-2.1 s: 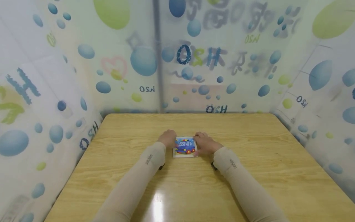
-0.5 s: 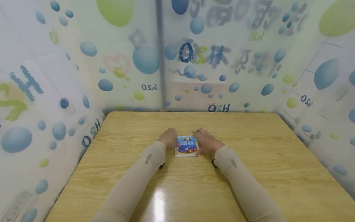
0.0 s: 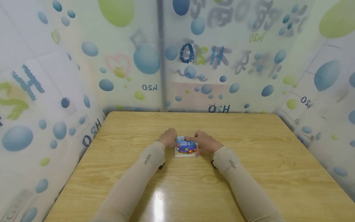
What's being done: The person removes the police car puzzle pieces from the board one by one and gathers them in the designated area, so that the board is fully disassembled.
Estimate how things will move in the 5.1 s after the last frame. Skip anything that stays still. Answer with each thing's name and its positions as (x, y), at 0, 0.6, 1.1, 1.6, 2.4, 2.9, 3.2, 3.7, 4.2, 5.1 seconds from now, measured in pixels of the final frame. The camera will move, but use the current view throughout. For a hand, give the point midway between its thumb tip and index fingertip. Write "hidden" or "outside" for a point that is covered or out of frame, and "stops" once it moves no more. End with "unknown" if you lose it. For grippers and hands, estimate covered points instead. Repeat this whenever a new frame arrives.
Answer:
light blue corner puzzle piece: (180, 139) (180, 139) (180, 139) (180, 139) (179, 139) (179, 138) (178, 138) (174, 139) (170, 138) (163, 137)
left hand: (175, 142) (176, 142) (177, 138) (176, 139) (175, 137) (175, 136) (173, 136) (169, 136) (166, 135) (159, 135)

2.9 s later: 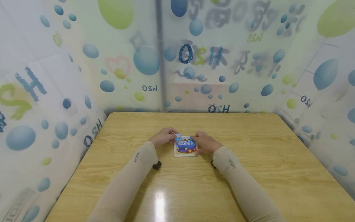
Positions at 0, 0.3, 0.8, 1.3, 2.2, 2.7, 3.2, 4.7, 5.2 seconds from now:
light blue corner puzzle piece: (178, 138) (177, 138) (173, 139) (170, 138) (163, 137) (162, 139) (161, 139) stops
left hand: (174, 136) (173, 136) (169, 136) (166, 135) (159, 135) (158, 136) (158, 136) (157, 137) (159, 134)

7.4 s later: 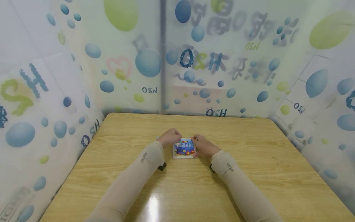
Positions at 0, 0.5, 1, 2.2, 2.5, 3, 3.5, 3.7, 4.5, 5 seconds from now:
puzzle piece with siren lights: (184, 141) (184, 141) (184, 141) (184, 139) (183, 139) (181, 138) (176, 138) (174, 137) (166, 137) (162, 138)
left hand: (178, 138) (178, 136) (181, 137) (179, 138) (178, 139) (177, 138) (171, 137) (169, 137) (161, 135) (157, 136)

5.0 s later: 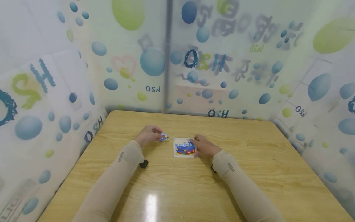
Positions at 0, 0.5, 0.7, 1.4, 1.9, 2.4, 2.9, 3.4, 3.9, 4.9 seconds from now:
puzzle piece with siren lights: (164, 136) (160, 135) (158, 136) (154, 136) (153, 135) (150, 136) (148, 136) (146, 136) (145, 136) (143, 135)
left hand: (159, 135) (155, 134) (153, 134) (149, 134) (147, 133) (145, 133) (143, 133) (141, 133) (140, 134) (138, 134)

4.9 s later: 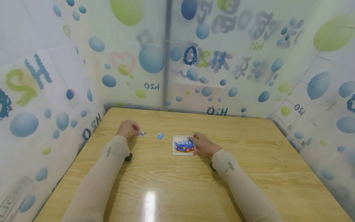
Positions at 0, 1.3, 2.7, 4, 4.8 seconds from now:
left hand: (136, 132) (146, 127) (181, 134) (182, 133) (185, 137)

